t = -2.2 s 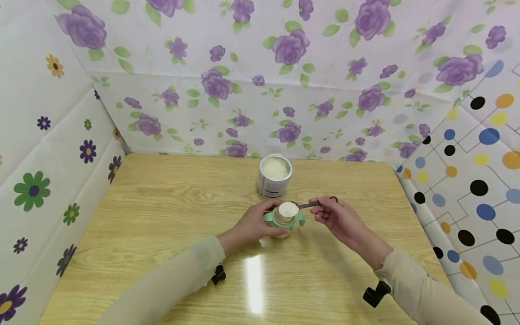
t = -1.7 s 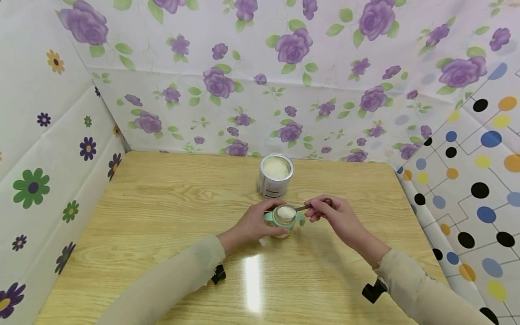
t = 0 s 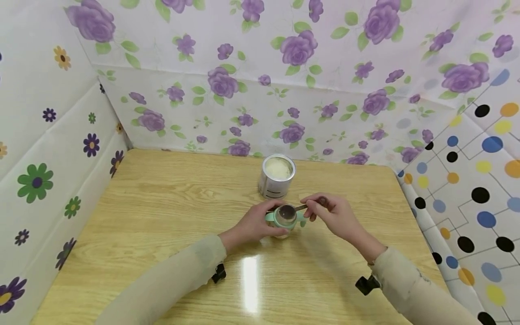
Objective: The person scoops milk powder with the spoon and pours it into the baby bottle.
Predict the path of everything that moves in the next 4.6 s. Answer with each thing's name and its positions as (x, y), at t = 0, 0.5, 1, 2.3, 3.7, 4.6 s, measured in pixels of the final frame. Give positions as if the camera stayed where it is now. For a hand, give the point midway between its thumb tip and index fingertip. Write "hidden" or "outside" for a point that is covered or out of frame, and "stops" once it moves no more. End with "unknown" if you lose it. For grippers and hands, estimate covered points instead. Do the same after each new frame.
dark gray measuring spoon: (303, 207) (318, 185) (302, 167) (288, 168) (292, 174) (294, 173)
left hand: (285, 216) (284, 217) (285, 215) (269, 174) stops
right hand: (300, 202) (319, 180) (299, 165) (281, 170) (295, 170) (299, 169)

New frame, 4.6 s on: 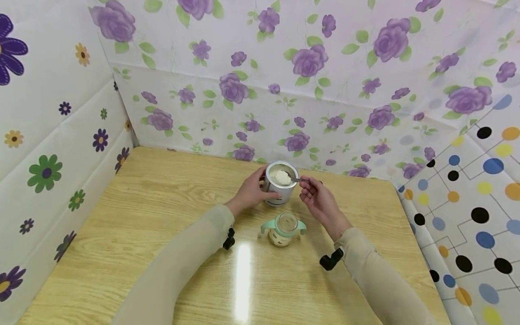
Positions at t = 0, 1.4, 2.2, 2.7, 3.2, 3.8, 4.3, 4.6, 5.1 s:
dark gray measuring spoon: (298, 180) (297, 181) (310, 196) (316, 215) (315, 215) (306, 215) (304, 220) stops
left hand: (274, 179) (274, 180) (273, 180) (269, 177) (273, 201) (289, 223) stops
right hand: (303, 176) (302, 178) (317, 192) (323, 208) (318, 209) (306, 209) (302, 216) (299, 218) (300, 220)

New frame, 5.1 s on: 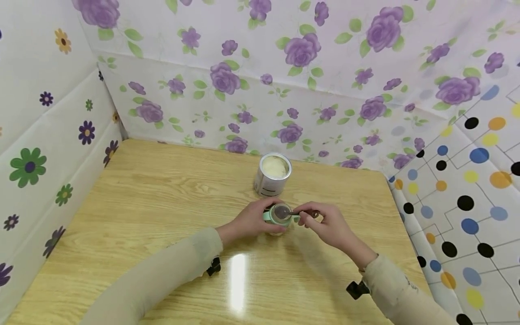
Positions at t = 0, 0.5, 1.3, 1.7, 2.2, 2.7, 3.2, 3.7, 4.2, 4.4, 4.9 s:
dark gray measuring spoon: (296, 214) (299, 210) (318, 191) (306, 169) (291, 163) (286, 164) (277, 164) (280, 169) (287, 170) (292, 171) (293, 173)
left hand: (283, 216) (283, 216) (281, 215) (282, 215) (273, 201) (259, 173) (268, 170) stops
right hand: (293, 212) (296, 205) (321, 182) (309, 163) (285, 160) (281, 160) (271, 161) (275, 164) (293, 163) (299, 165) (297, 168)

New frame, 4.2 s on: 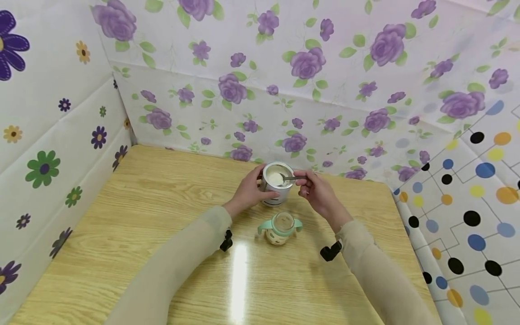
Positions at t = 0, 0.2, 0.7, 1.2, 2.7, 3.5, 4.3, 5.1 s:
dark gray measuring spoon: (291, 178) (296, 180) (297, 181) (296, 175) (295, 182) (312, 192) (313, 217) (305, 215)
left hand: (272, 179) (272, 179) (271, 179) (271, 178) (270, 179) (264, 187) (279, 222) (285, 223)
right hand: (297, 171) (302, 174) (300, 176) (300, 172) (298, 178) (317, 188) (317, 210) (305, 209)

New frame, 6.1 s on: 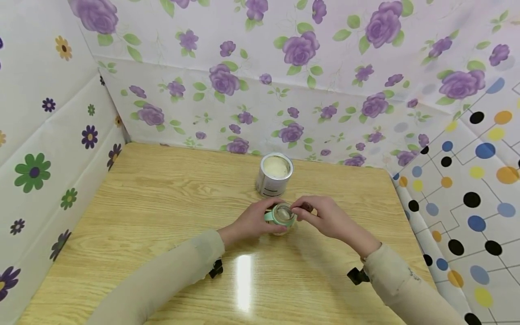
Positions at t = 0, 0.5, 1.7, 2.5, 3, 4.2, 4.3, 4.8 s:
dark gray measuring spoon: (291, 212) (296, 213) (306, 203) (307, 163) (294, 160) (288, 171) stops
left hand: (283, 215) (284, 215) (283, 215) (283, 215) (273, 194) (269, 172) stops
right hand: (289, 210) (293, 213) (305, 197) (310, 159) (290, 157) (284, 167) (285, 166) (293, 164)

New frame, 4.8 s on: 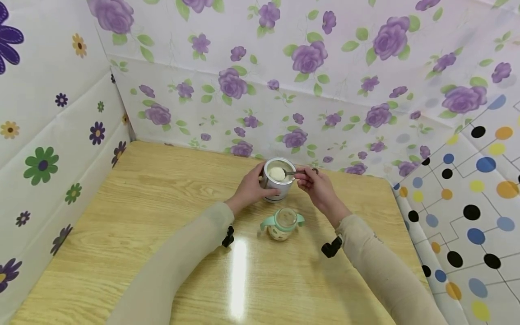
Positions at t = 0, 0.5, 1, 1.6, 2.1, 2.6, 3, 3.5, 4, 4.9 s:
dark gray measuring spoon: (293, 172) (300, 170) (299, 173) (297, 175) (303, 172) (311, 180) (316, 192) (316, 202) (313, 208) (310, 210)
left hand: (273, 176) (273, 176) (273, 176) (273, 176) (266, 174) (265, 190) (274, 209) (281, 214) (284, 216) (284, 219)
right hand: (296, 168) (304, 168) (304, 171) (303, 172) (309, 170) (318, 177) (322, 188) (322, 198) (318, 202) (311, 204)

